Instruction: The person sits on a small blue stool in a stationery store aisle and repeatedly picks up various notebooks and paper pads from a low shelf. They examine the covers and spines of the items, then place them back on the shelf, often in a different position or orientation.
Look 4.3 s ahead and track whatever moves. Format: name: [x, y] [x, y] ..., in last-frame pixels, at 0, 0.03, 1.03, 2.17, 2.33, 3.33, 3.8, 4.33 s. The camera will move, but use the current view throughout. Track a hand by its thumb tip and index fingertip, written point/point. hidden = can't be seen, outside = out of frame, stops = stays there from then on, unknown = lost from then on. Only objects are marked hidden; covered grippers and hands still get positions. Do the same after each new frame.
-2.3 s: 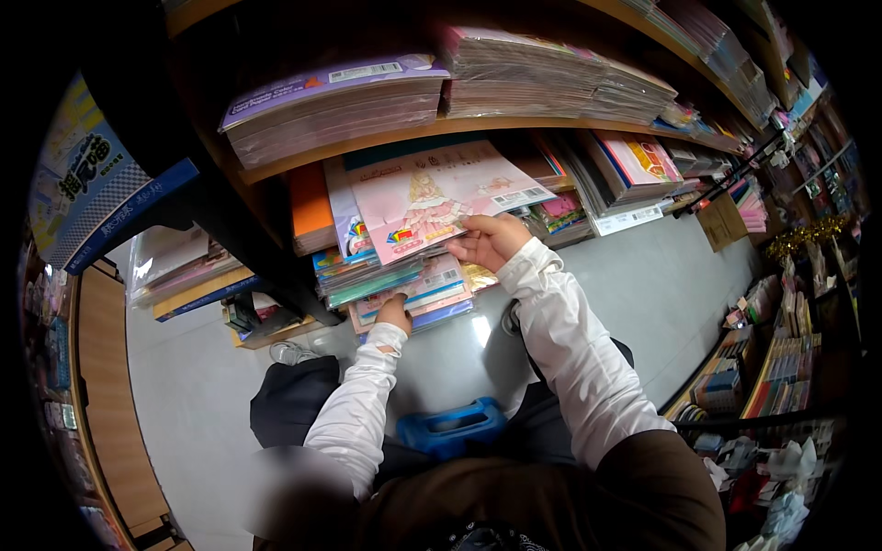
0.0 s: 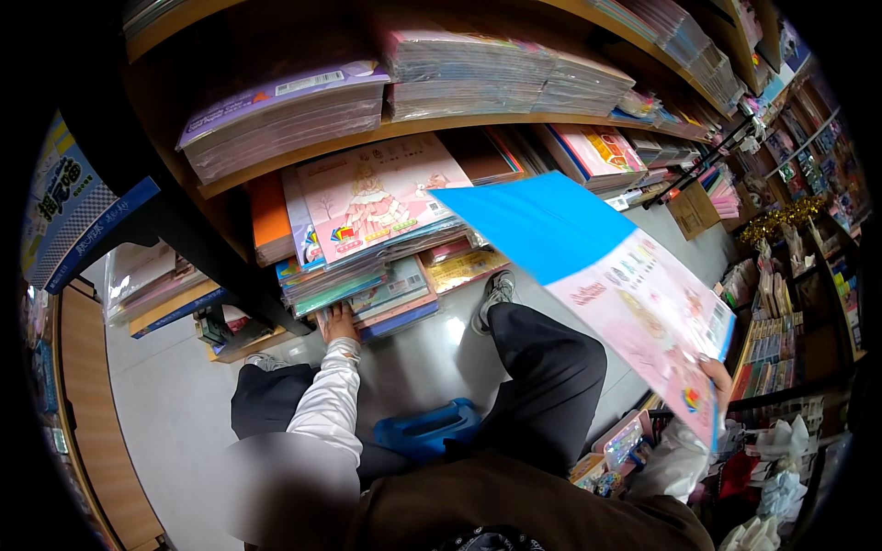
pink princess-cover paper pack: [613, 275] [600, 268] [379, 189] stops
teal girl-and-bird paper pack: [386, 287] [386, 287] [389, 288] [526, 365] [592, 343] [386, 182] [388, 190] [388, 190]
lavender boy-cover paper pack: hidden hidden hidden [386, 293] [386, 293] [384, 277] [381, 301] [490, 350]
left hand: [355, 327]/[348, 304] [354, 327]/[346, 303] [351, 314]/[347, 309] [419, 323]/[416, 311] [374, 319]/[364, 297] [374, 311]/[374, 313] [415, 312]/[422, 305] [501, 400]/[503, 382]
right hand: [708, 367]/[687, 340] [702, 363]/[679, 335] [429, 267]/[425, 278] [574, 367]/[566, 356] [662, 368]/[654, 349] [437, 196]/[430, 201] [478, 265]/[467, 284] [521, 360]/[514, 355]

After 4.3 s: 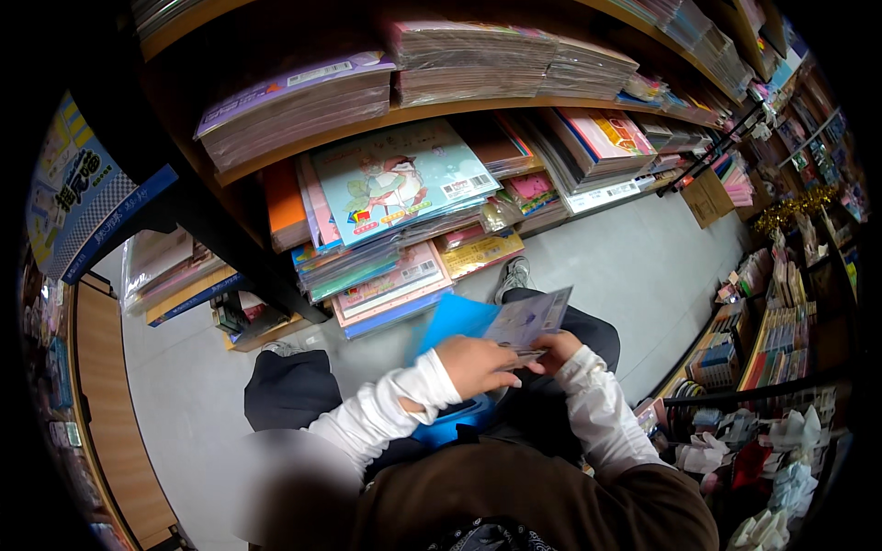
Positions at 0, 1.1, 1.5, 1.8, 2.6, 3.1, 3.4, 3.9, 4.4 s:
lavender boy-cover paper pack: [499, 324] [396, 186] [338, 171] [364, 179] stops
pink princess-cover paper pack: [390, 282] [390, 282] [393, 268] [408, 262] [520, 331] [635, 261] [559, 237] [404, 191] [396, 180]
left hand: [512, 379]/[514, 362] [362, 304]/[362, 296] [378, 295]/[377, 297] [413, 289]/[414, 290] [403, 264]/[390, 231] [358, 249]/[338, 219] [342, 241]/[325, 215] [319, 251]/[320, 260] [396, 302]/[399, 296]
right hand: [534, 342]/[526, 338] [537, 225]/[527, 204] [435, 191]/[428, 197] [459, 243]/[451, 245] [569, 341]/[558, 327] [720, 336]/[708, 311] [661, 309]/[640, 285] [459, 206]/[448, 202] [450, 223]/[439, 228]

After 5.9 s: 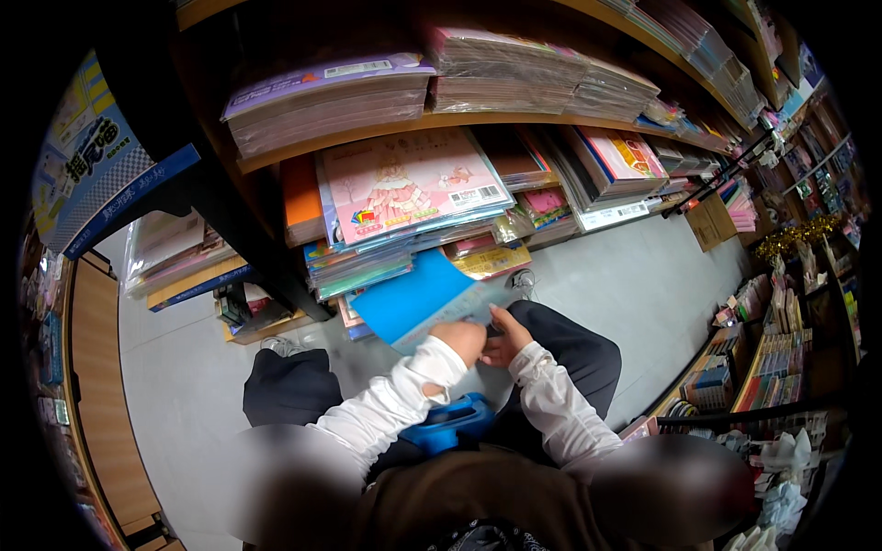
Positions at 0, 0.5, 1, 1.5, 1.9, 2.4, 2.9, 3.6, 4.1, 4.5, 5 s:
teal girl-and-bird paper pack: [434, 306] [541, 362] [680, 288] [588, 151] [449, 233] [422, 202] [413, 178] [413, 178] [413, 178] [413, 178] hidden
teal girl-and-bird paper pack: hidden [397, 284] [397, 284] [397, 284] [397, 284] [397, 284] [403, 280] [484, 348] [655, 311] [555, 292] [426, 243]
left hand: [471, 344]/[470, 339] [444, 307]/[436, 301] [375, 317]/[368, 296] [376, 310]/[371, 299] [375, 307]/[372, 294] [376, 306]/[370, 290] [382, 300]/[385, 299] [499, 384]/[495, 380] [485, 344]/[483, 331] [423, 286]/[472, 251] [383, 245]/[417, 233]
right hand: [492, 311]/[482, 330] [578, 351]/[574, 343] [775, 353]/[773, 318] [731, 222]/[718, 183] [581, 288]/[570, 268] [518, 242]/[509, 246] [468, 254]/[462, 270] [522, 353]/[521, 347] [732, 333]/[722, 325] [706, 358]/[682, 318] [540, 280]/[520, 284]

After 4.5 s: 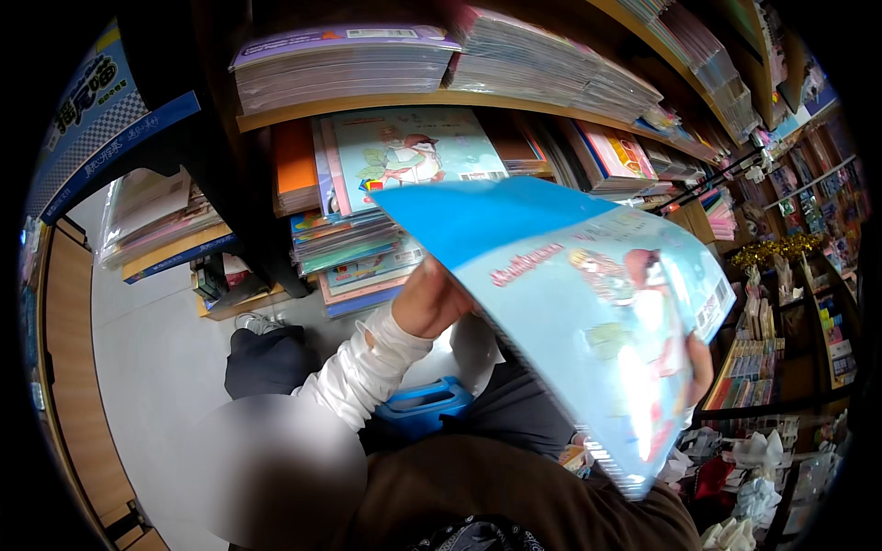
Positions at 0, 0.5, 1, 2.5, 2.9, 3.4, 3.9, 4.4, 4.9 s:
teal girl-and-bird paper pack: [565, 275] [436, 218] [396, 157] [530, 168] [530, 168] [530, 168] [530, 168] hidden hidden
teal girl-and-bird paper pack: [372, 267] [372, 267] [372, 267] [392, 272] [472, 325] [483, 412] [488, 211] [458, 152] [464, 152]
left hand: [427, 263]/[475, 230] [377, 219]/[413, 209] [391, 240]/[404, 219] [370, 314]/[371, 310] [412, 336]/[416, 329] [511, 518]/[539, 485] [434, 264]/[468, 238] [366, 187]/[379, 170] [402, 294]/[417, 283]
right hand: [695, 348]/[672, 310] [535, 265]/[514, 267] [471, 206]/[455, 204] [483, 286]/[482, 291] [475, 293]/[464, 306] [463, 336]/[437, 322] [513, 186]/[479, 172] [532, 188]/[494, 179] [511, 190]/[483, 189]

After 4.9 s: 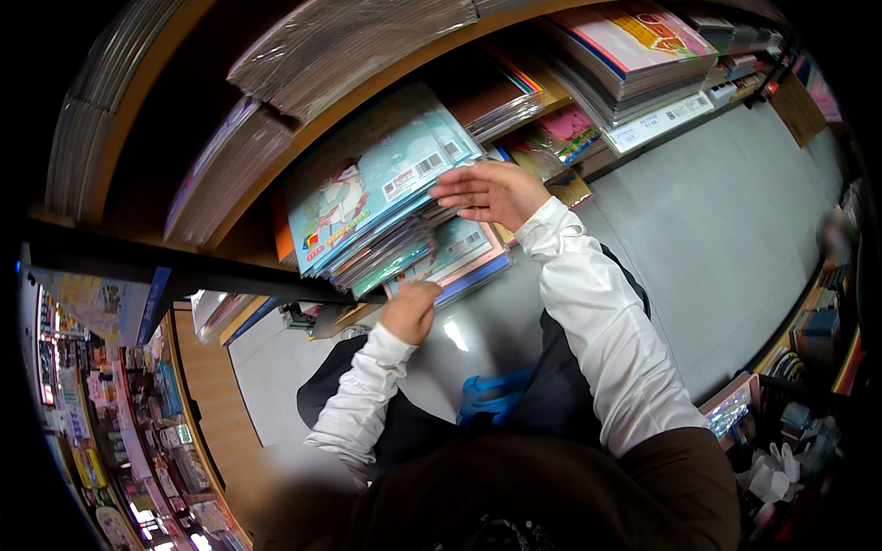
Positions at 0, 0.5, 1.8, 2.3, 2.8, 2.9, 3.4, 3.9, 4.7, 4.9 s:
teal girl-and-bird paper pack: [452, 248] [456, 261] [430, 370] [375, 339] [339, 200] [333, 196] [356, 171] [361, 178] stops
lavender boy-cover paper pack: hidden hidden [436, 272] [436, 272] [436, 272] [436, 272] [436, 272] [436, 272] [450, 260] [445, 261]
left hand: [428, 304]/[439, 290] [435, 291]/[420, 257] [317, 432]/[325, 425] [270, 458]/[267, 455] [249, 277]/[244, 269] [248, 271]/[243, 262] [322, 249]/[320, 239] [412, 294]/[417, 279] [423, 289]/[428, 271] [424, 297]/[430, 282]
right hand: [475, 164]/[447, 176] [456, 199]/[455, 221] [492, 327]/[478, 320] [428, 258]/[402, 230] [453, 162]/[424, 168] [452, 166]/[420, 176] [444, 166]/[423, 160] [438, 198]/[426, 172] [434, 197]/[416, 189] [441, 210]/[427, 208]

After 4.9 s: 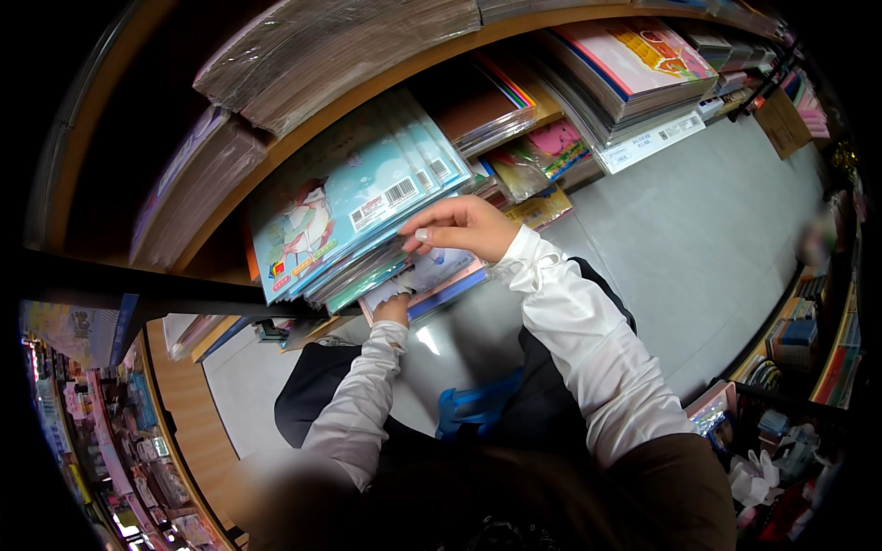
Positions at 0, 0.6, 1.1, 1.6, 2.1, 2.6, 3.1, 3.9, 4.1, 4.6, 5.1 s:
lavender boy-cover paper pack: [420, 275] [412, 358] [432, 447] [346, 343] [314, 225] [318, 205] [327, 199] stops
lavender boy-cover paper pack: hidden [413, 282] [413, 282] [413, 282] [413, 282] [413, 282] [413, 282] [432, 272] [423, 280] [425, 302] [426, 353]
left hand: [398, 312]/[404, 296] [323, 381]/[332, 362] [337, 528]/[360, 519] [277, 457]/[294, 444] [220, 331]/[211, 304] [305, 280]/[302, 262] [401, 326]/[409, 308] [405, 305]/[396, 279] [398, 307]/[399, 289] [414, 370]/[424, 360] [336, 413]/[343, 400]
right hand: [425, 234]/[408, 230] [493, 277]/[497, 278] [448, 367]/[415, 357] [420, 234]/[399, 198] [465, 178]/[419, 173] [429, 193]/[419, 177] [426, 225]/[414, 185] [430, 204]/[413, 191] [429, 204]/[412, 191] [457, 265]/[451, 255] [480, 297]/[486, 293]

